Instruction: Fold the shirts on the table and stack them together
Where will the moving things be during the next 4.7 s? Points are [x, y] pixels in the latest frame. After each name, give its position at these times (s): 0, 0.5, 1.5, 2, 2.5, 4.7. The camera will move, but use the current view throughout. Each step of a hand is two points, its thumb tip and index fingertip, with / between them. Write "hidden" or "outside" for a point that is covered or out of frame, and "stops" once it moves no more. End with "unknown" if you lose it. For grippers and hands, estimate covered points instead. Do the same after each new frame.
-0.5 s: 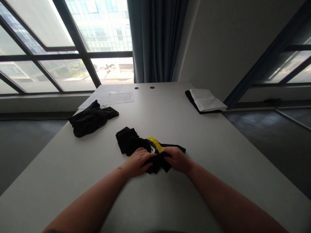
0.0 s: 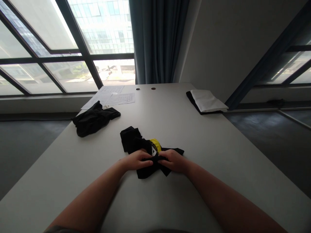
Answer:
black T-shirt with yellow print and white lettering: [152, 154] [152, 154] [143, 137] [147, 136] [152, 141] [153, 136]
left hand: [154, 164]/[150, 166] [152, 165]/[149, 166] [134, 141]/[136, 131] [138, 145]/[133, 129] [136, 146]/[136, 131] [129, 137]/[125, 129]
right hand: [158, 161]/[161, 163] [157, 158]/[163, 161] [165, 151]/[160, 144] [171, 141]/[169, 135] [181, 137]/[183, 125] [185, 133]/[189, 125]

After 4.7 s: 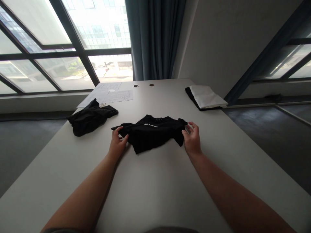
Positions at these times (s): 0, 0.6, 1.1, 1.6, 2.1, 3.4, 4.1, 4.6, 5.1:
black T-shirt with yellow print and white lettering: [152, 133] [151, 132] [151, 134] [151, 134] [154, 139] [154, 154] [158, 160] stops
left hand: [127, 135]/[123, 127] [142, 148]/[143, 146] [130, 141]/[130, 143] [118, 133]/[120, 139] [152, 166]/[150, 170] [141, 145]/[137, 148] [137, 144]/[136, 143] [129, 140]/[125, 133] [119, 138]/[113, 139]
right hand: [184, 130]/[188, 122] [164, 148]/[159, 142] [166, 143]/[165, 144] [185, 128]/[184, 129] [176, 133]/[173, 135] [189, 130]/[191, 126] [191, 128]/[190, 123] [206, 125]/[208, 117] [207, 125]/[210, 118]

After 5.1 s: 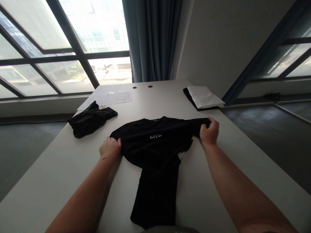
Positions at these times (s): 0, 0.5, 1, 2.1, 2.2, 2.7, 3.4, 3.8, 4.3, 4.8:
black T-shirt with yellow print and white lettering: [156, 160] [156, 160] [157, 159] [156, 156] [157, 156] [157, 157] [156, 157] [155, 156] [153, 155] [151, 140]
left hand: [119, 139]/[113, 140] [131, 141]/[132, 133] [137, 131]/[134, 126] [144, 122]/[145, 119] [144, 122]/[145, 119] [144, 122]/[144, 118] [144, 121]/[144, 118] [145, 126]/[145, 121] [130, 148]/[127, 138] [131, 129]/[129, 123]
right hand: [204, 125]/[207, 118] [195, 126]/[194, 123] [194, 124]/[191, 120] [187, 124]/[192, 121] [188, 124]/[191, 123] [197, 127]/[193, 119] [191, 125]/[189, 122] [180, 132]/[180, 125] [168, 145]/[166, 136] [165, 130]/[165, 123]

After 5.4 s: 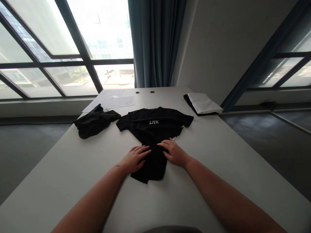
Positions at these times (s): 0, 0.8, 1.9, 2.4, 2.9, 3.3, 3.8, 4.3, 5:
black T-shirt with yellow print and white lettering: [154, 137] [157, 147] [161, 161] [161, 171] [160, 170] [159, 175] [159, 168] [162, 163] [160, 161]
left hand: [143, 161]/[152, 151] [128, 164]/[130, 163] [115, 202]/[116, 202] [140, 192]/[145, 183] [148, 207]/[152, 186] [149, 175]/[149, 164] [153, 133]/[151, 127] [156, 122]/[150, 118] [156, 119]/[153, 115]
right hand: [164, 152]/[157, 145] [199, 171]/[199, 173] [211, 197]/[214, 200] [192, 186]/[186, 177] [174, 201]/[169, 180] [165, 166]/[165, 152] [158, 149]/[158, 139] [159, 136]/[160, 129] [158, 117]/[161, 114]

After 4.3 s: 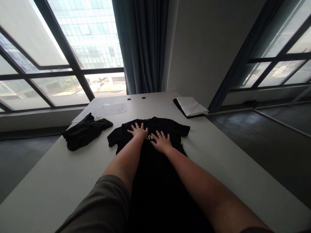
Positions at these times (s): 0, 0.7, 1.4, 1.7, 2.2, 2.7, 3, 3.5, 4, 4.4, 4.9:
black T-shirt with yellow print and white lettering: [156, 168] [154, 166] [155, 165] [155, 163] [155, 162] [154, 160] [155, 161] [153, 161] [152, 161] [153, 163] [153, 167]
left hand: [147, 127]/[142, 123] [147, 124]/[144, 120] [146, 122]/[143, 117] [144, 119]/[143, 115] [144, 117]/[143, 114] [143, 117]/[143, 115] [143, 117]/[144, 116] [138, 124]/[135, 122] [137, 122]/[134, 119] [137, 123]/[134, 119] [115, 136]/[111, 133]
right hand: [151, 141]/[152, 134] [150, 122]/[153, 119] [148, 120]/[149, 117] [148, 119]/[149, 116] [148, 118]/[148, 114] [150, 117]/[149, 116] [151, 117]/[150, 115] [150, 117]/[151, 115] [154, 122]/[155, 118] [179, 128]/[181, 124] [181, 126]/[183, 124]

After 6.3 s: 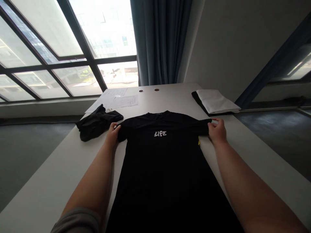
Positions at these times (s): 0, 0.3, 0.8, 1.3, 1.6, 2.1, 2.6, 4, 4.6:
left hand: [120, 125]/[119, 124] [121, 127]/[122, 123] [120, 128]/[125, 124] [142, 128]/[139, 115] [144, 135]/[143, 127] [136, 130]/[135, 125] [144, 121]/[140, 117] [128, 145]/[130, 136] [130, 144]/[131, 138]
right hand: [209, 124]/[212, 119] [209, 124]/[212, 120] [208, 124]/[210, 120] [207, 124]/[208, 120] [204, 124]/[203, 122] [207, 125]/[204, 123] [209, 127]/[206, 124] [203, 125]/[211, 124] [205, 122]/[209, 115]

